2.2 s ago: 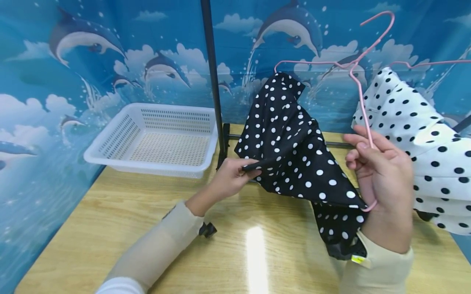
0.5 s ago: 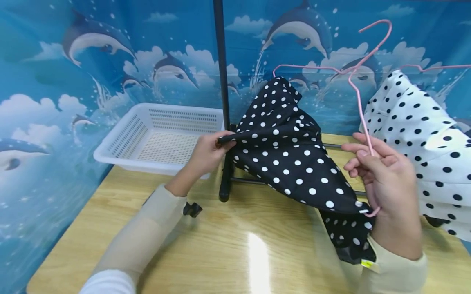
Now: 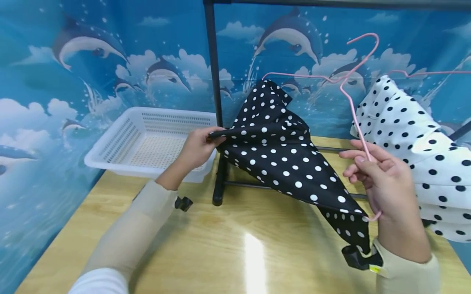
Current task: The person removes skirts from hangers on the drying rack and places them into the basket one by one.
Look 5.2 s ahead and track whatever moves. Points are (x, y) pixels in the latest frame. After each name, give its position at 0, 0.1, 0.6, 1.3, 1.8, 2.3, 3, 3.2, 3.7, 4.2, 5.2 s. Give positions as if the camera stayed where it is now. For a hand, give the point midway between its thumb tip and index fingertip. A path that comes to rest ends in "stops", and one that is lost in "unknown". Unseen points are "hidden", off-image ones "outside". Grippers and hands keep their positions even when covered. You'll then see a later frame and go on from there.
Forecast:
black polka dot skirt: (283, 149) (285, 149) (289, 145) (292, 151) (289, 156) (287, 160) (287, 165) (285, 164) (283, 157) (283, 154) (279, 149)
pink wire hanger: (342, 96) (344, 96) (356, 92) (358, 97) (352, 102) (350, 102) (350, 103) (351, 103) (351, 108) (353, 110) (352, 113)
left hand: (226, 136) (227, 134) (224, 129) (228, 146) (230, 161) (238, 177) (234, 186) (226, 179) (216, 166) (208, 153) (197, 142)
right hand: (353, 146) (355, 145) (367, 146) (366, 148) (362, 148) (361, 149) (361, 150) (363, 151) (365, 157) (369, 159) (370, 163)

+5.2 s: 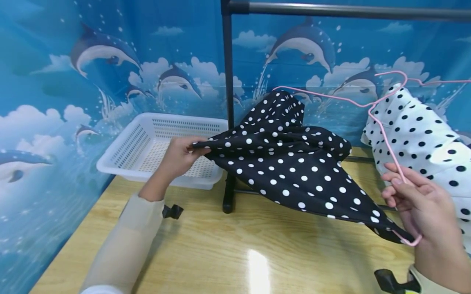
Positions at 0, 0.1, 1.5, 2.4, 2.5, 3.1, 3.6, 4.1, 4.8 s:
black polka dot skirt: (293, 157) (292, 157) (299, 172) (294, 172) (292, 171) (290, 165) (288, 161) (287, 163) (294, 171)
pink wire hanger: (368, 121) (368, 122) (372, 127) (370, 128) (368, 128) (368, 129) (373, 131) stops
left hand: (210, 148) (211, 150) (220, 184) (212, 182) (209, 179) (201, 169) (196, 162) (191, 156) (195, 162)
right hand: (388, 172) (389, 172) (392, 171) (390, 173) (387, 172) (388, 174) (396, 176) stops

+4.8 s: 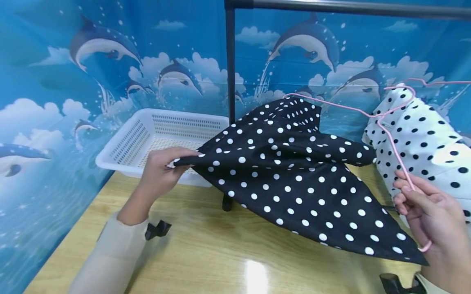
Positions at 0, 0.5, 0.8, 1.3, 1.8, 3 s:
black polka dot skirt: (296, 170) (305, 177) (309, 183) (304, 184) (302, 185) (297, 176)
pink wire hanger: (377, 132) (374, 131) (371, 132) (369, 131) (368, 131) (360, 134)
left hand: (195, 159) (197, 160) (203, 169) (207, 189) (214, 209) (173, 85)
right hand: (399, 178) (398, 177) (395, 176) (391, 174) (389, 173) (379, 172)

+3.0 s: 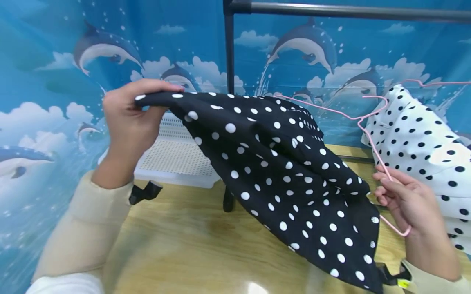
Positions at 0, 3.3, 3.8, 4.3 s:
black polka dot skirt: (294, 176) hidden hidden (148, 107)
pink wire hanger: (358, 135) (361, 154) (361, 156) (359, 158)

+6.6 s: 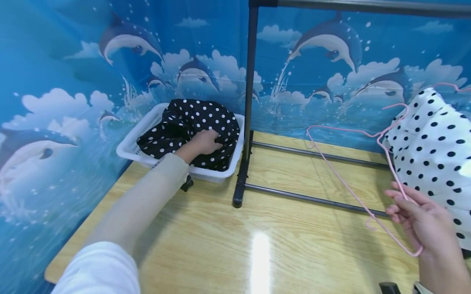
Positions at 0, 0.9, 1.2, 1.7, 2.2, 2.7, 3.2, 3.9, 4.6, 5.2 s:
pink wire hanger: (369, 167) (364, 168) (362, 166) (371, 153) (375, 139) (375, 127) (371, 121) (366, 115) (359, 102) (348, 95)
left hand: (219, 142) (216, 165) (219, 165) (220, 162) (228, 143) (237, 110) (251, 101) (256, 104) stops
right hand: (393, 187) (387, 185) (384, 185) (394, 178) (398, 171) (398, 161) (394, 155) (391, 156) (381, 144) (362, 133)

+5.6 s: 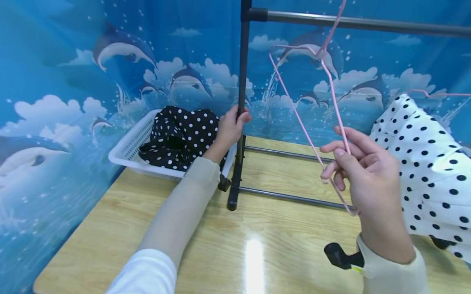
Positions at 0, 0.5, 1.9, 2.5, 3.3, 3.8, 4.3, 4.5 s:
pink wire hanger: (321, 98) (294, 95) (283, 97) (281, 95) (284, 97) stops
right hand: (336, 134) (314, 125) (312, 129) (321, 135) (346, 141) (361, 147) (376, 154) (380, 157)

